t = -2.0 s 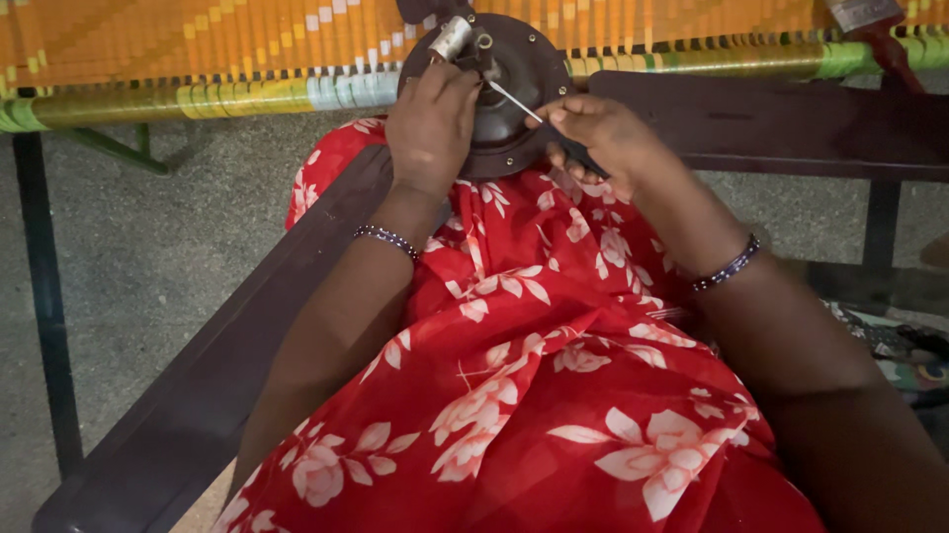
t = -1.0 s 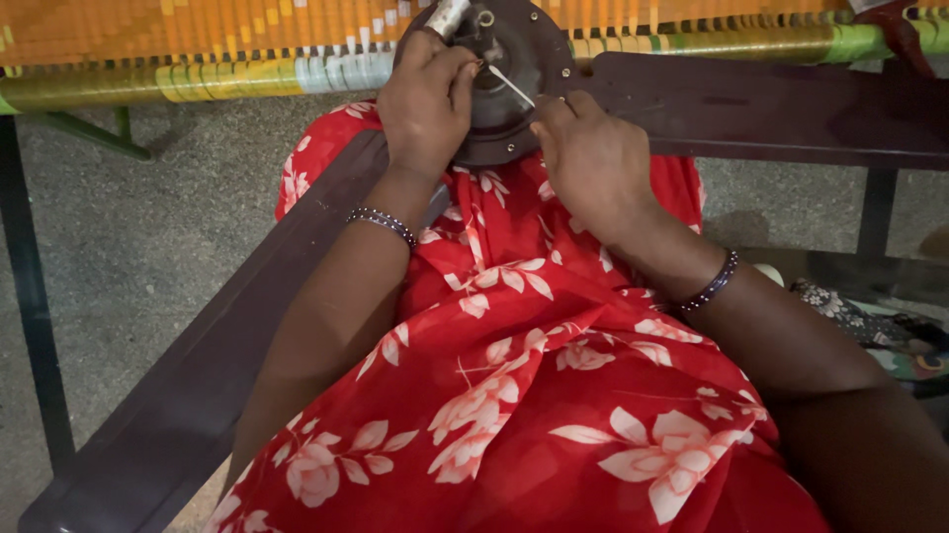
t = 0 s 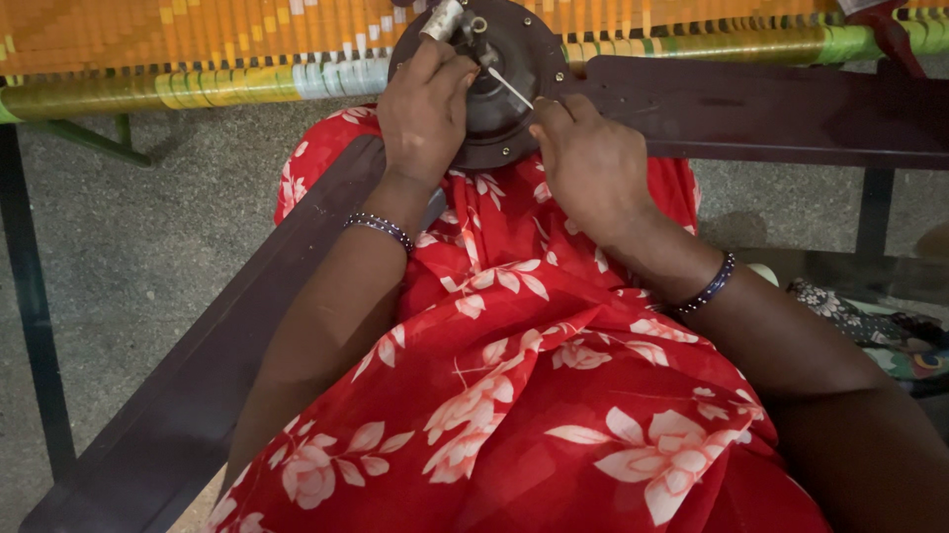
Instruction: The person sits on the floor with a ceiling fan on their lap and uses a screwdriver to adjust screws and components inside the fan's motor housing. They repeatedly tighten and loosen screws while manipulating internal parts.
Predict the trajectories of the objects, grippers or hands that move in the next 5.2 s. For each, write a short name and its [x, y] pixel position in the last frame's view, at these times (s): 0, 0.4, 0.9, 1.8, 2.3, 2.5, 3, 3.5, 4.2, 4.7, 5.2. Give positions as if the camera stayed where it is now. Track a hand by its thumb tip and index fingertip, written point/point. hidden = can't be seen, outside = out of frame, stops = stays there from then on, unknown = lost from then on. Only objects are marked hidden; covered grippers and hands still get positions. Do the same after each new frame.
black-handled screwdriver: [540, 116] [537, 112] [544, 117] [533, 111] [533, 110] [543, 117] [556, 129] [553, 132] [547, 129] [556, 123] [538, 133]
left hand: [471, 72]/[469, 65] [467, 75]/[470, 65] [466, 76]/[469, 68] [463, 75]/[467, 66] [467, 81]/[471, 68] [476, 91]/[468, 75] [468, 78]/[466, 70] stops
right hand: [537, 130]/[545, 111] [545, 135]/[541, 98] [538, 106]/[539, 107] [530, 120]/[538, 110] [535, 107]/[533, 112] [543, 97]/[528, 112] [545, 140]/[538, 119] [547, 142]/[537, 124] [542, 142]/[536, 125] [551, 135]/[544, 117] [534, 143]/[530, 115]

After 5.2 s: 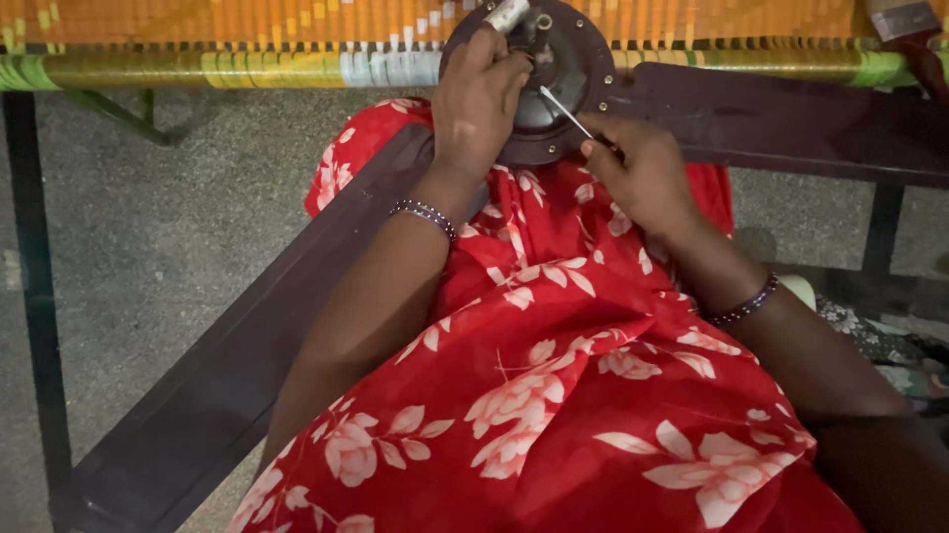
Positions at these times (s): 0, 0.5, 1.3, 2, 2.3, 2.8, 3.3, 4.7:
white cylindrical fan capacitor: [507, 15] [504, 23] [506, 31] [505, 33] [504, 33] [504, 35] [505, 36] [512, 35]
left hand: [522, 76]/[523, 66] [518, 83]/[522, 73] [525, 92]/[526, 82] [527, 93]/[527, 82] [528, 93]/[527, 82] [530, 93]/[529, 82] [530, 96]/[531, 84] [535, 97]/[537, 82]
right hand: [588, 147]/[585, 119] [586, 145]/[575, 118] [584, 154]/[579, 123] [583, 157]/[582, 128] [582, 155]/[582, 124] [589, 156]/[583, 139] [588, 161]/[600, 141] [599, 153]/[600, 138]

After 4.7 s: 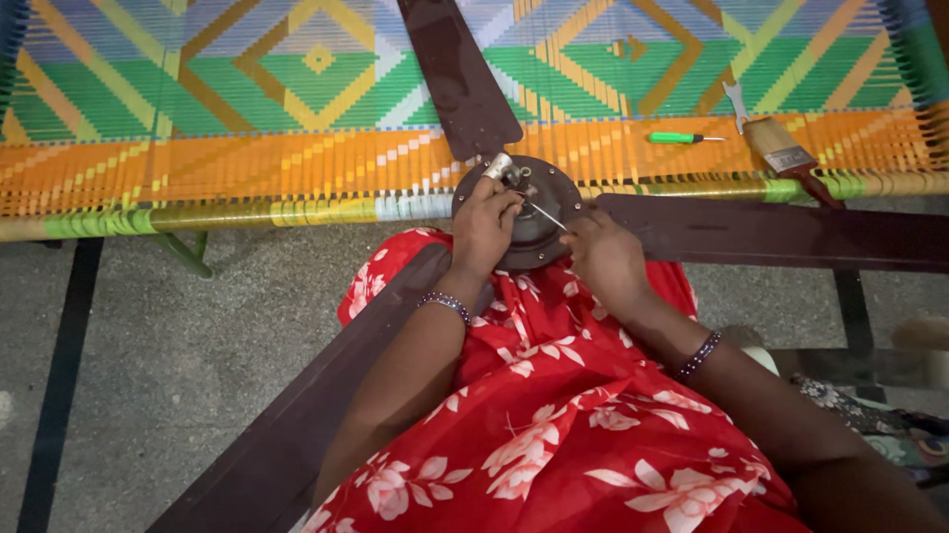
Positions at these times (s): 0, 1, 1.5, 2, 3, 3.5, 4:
black-handled screwdriver: [568, 231] [566, 230] [568, 234] [564, 226] [590, 221] [579, 215] [564, 202]
left hand: [518, 208]/[519, 198] [521, 207]/[521, 198] [518, 209]/[519, 196] [486, 194]/[490, 173] [511, 201]/[503, 199] [524, 224]/[506, 219] [532, 231]/[522, 232]
right hand: [570, 247]/[569, 235] [562, 245]/[569, 239] [560, 236]/[564, 233] [570, 238]/[568, 228] [589, 237]/[582, 212] [552, 216]/[551, 214] [539, 204]/[540, 207]

